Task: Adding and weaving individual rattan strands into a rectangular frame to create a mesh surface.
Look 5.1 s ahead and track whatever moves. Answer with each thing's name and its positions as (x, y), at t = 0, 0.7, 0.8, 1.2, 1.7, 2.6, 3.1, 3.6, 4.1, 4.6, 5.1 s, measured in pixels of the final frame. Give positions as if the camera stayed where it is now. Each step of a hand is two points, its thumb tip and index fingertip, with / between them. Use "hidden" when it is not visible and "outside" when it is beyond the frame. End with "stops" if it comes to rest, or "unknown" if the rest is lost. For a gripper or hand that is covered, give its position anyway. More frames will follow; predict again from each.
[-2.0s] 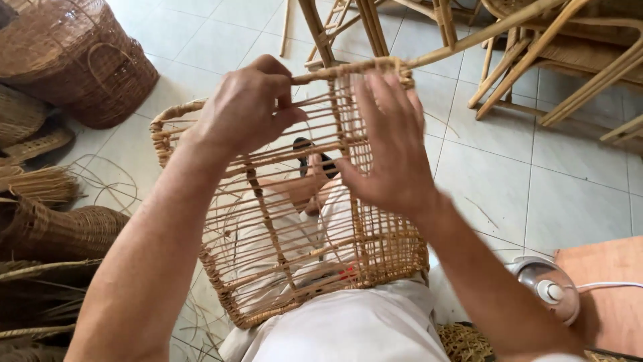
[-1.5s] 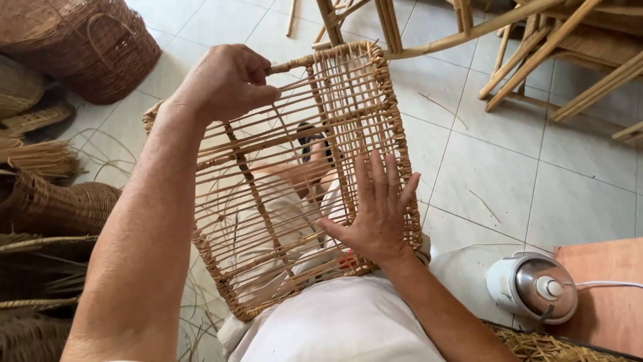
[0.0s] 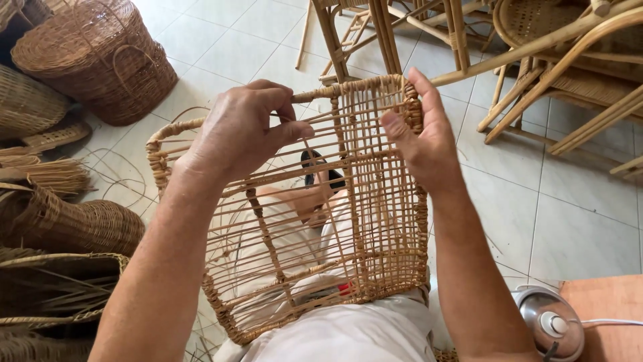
rectangular rattan mesh frame: (301, 206) (314, 194) (313, 191) (306, 186) (300, 185) (304, 188) (310, 185) (309, 177) (305, 178) (301, 178) (298, 178)
long thin rattan strand: (309, 156) (321, 144) (324, 153) (325, 155) (324, 161) (333, 156) (334, 160) (333, 165) (337, 170) stops
left hand: (306, 132)/(288, 127) (333, 159)/(319, 150) (337, 180)/(323, 168) (333, 179)/(324, 175) (329, 185)/(321, 179) (338, 186)/(333, 188) (339, 184)/(330, 185) (336, 198)/(334, 188) (338, 202)/(334, 192) (335, 202)/(334, 192) (326, 216)/(337, 207)
right hand: (381, 117)/(413, 70) (392, 139)/(434, 80) (392, 138)/(435, 78) (394, 137)/(441, 75) (392, 139)/(437, 77) (393, 140)/(440, 75) (398, 140)/(445, 80) (395, 135)/(444, 75) (394, 130)/(437, 75) (393, 125)/(430, 75) (389, 125)/(423, 76)

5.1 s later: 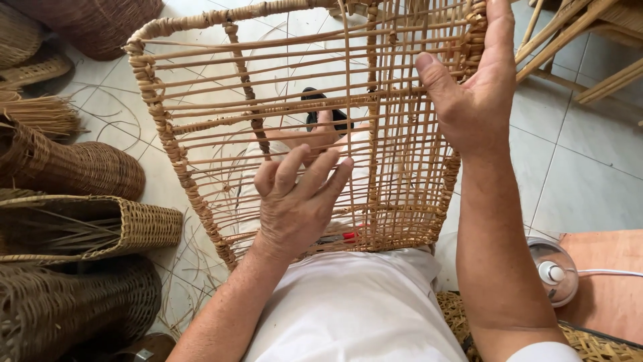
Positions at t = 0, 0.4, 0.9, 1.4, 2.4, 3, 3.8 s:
rectangular rattan mesh frame: (306, 123) (326, 124) (340, 124) (337, 121) (321, 143) (343, 154) (310, 154)
long thin rattan strand: (349, 121) (349, 115) (351, 114) (347, 104) (341, 122) (358, 136) (346, 117)
left hand: (336, 169)/(350, 159) (342, 166)/(351, 146) (353, 150)/(346, 142) (356, 144)/(350, 137) (338, 116)/(332, 124) (351, 134)/(348, 140) (331, 116)/(335, 109)
right hand: (423, 58)/outside (424, 60)/outside (426, 68)/outside (433, 72)/outside (352, 117)/(353, 93) (368, 142)/(364, 126) (366, 120)/(355, 111)

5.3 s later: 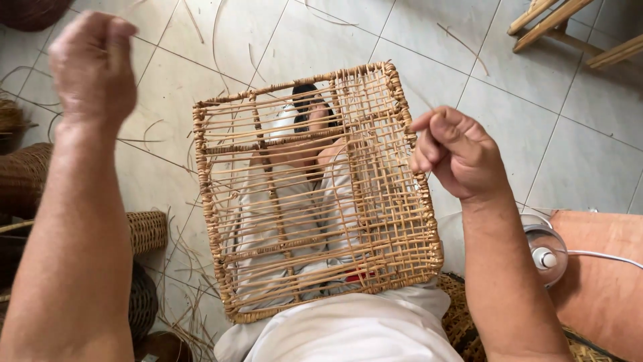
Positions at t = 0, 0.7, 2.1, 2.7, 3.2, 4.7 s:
long thin rattan strand: (420, 99) (437, 118) (459, 115) (398, 114) (357, 85) (343, 150)
left hand: (124, 17)/(133, 33) (209, 50)/(205, 60) (142, 43)/(122, 62) (354, 110)/(366, 94) (327, 112)/(323, 93) (314, 152)/(307, 153)
right hand: (443, 116)/(422, 124) (518, 77)/(498, 80) (535, 135)/(532, 141) (400, 145)/(412, 77) (400, 111)/(385, 101) (365, 141)/(352, 141)

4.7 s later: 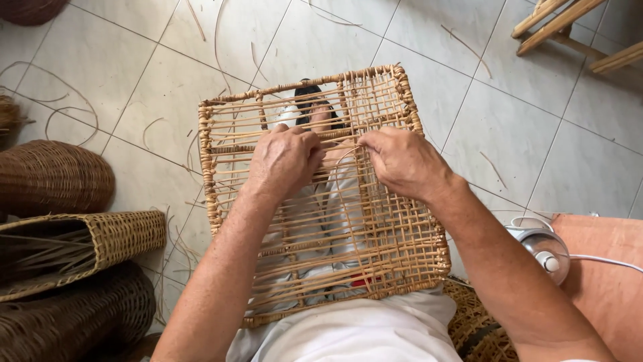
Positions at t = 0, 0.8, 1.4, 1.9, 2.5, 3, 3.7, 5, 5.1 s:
long thin rattan strand: (350, 151) (378, 152) (336, 143) (387, 170) (371, 180) (359, 184) (352, 190) stops
left hand: (320, 152)/(312, 153) (325, 161)/(315, 155) (324, 164)/(324, 154) (328, 157)/(327, 152) (325, 147)/(327, 140) (320, 141)/(317, 123) (324, 143)/(319, 137) (320, 143)/(315, 141) (318, 139)/(316, 137)
right hand: (373, 143)/(359, 141) (392, 154)/(379, 153) (350, 168)/(354, 175) (389, 185)/(382, 191) (377, 183)/(369, 176) (368, 185)/(361, 178) (361, 188)/(360, 186) (366, 195)/(359, 189) (361, 191)/(352, 184)

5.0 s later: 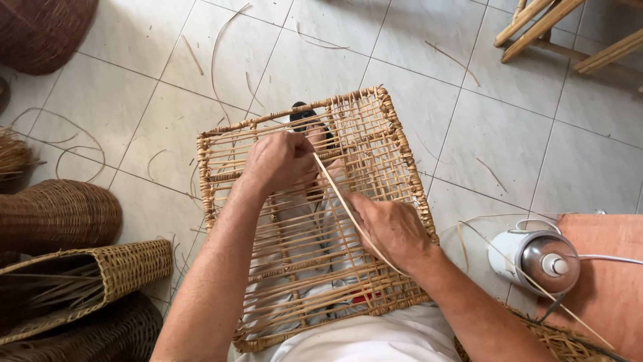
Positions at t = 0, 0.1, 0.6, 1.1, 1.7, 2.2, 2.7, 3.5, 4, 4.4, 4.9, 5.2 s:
long thin rattan strand: (344, 203) (342, 205) (357, 199) (337, 204) (374, 184) (378, 184) (377, 185) (379, 185) (387, 186) (390, 186) (399, 177) (397, 181)
left hand: (312, 160)/(308, 158) (310, 156)/(308, 155) (313, 161)/(312, 155) (304, 157)/(304, 153) (303, 157)/(307, 145) (311, 173)/(309, 170) (313, 176)/(313, 173) (322, 171)/(318, 173) (318, 174)/(320, 170) (316, 179)/(317, 171) stops
right hand: (359, 206)/(352, 201) (353, 203)/(345, 197) (372, 211)/(361, 205) (350, 207)/(340, 197) (383, 211)/(368, 198) (409, 225)/(391, 208) (407, 223)/(388, 208) (406, 223)/(388, 207) (407, 223)/(389, 207) (411, 222)/(396, 202) (444, 204)/(428, 181) (422, 216)/(406, 194)

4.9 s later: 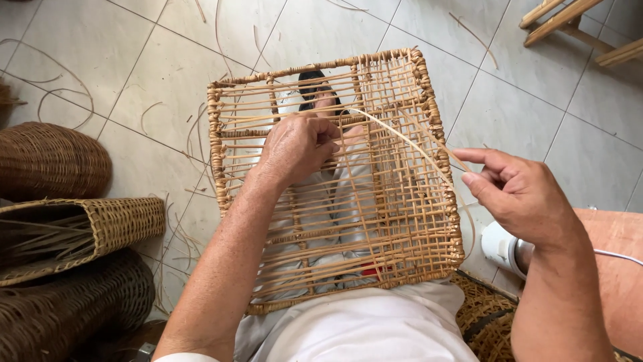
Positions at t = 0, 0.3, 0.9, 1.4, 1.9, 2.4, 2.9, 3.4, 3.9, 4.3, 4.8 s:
long thin rattan strand: (422, 153) (419, 157) (415, 157) (403, 165) (380, 169) (374, 169) (359, 170) (337, 184) (371, 177) (358, 179) (352, 174)
left hand: (332, 149)/(333, 140) (330, 150)/(331, 143) (343, 142)/(335, 143) (341, 151)/(336, 139) (328, 128)/(333, 124) (321, 117)/(320, 120) (320, 117)/(319, 119) (317, 115)/(318, 112) (331, 114)/(332, 108) (326, 113)/(329, 112) (325, 100)/(328, 93)
right hand: (468, 185)/(453, 159) (442, 196)/(427, 172) (427, 194)/(412, 175) (406, 185)/(392, 171) (391, 178)/(380, 171) (387, 176)/(381, 179) (374, 174)/(370, 178) (359, 175)/(350, 163) (387, 197)/(376, 172) (378, 194)/(367, 169) (368, 185)/(358, 155)

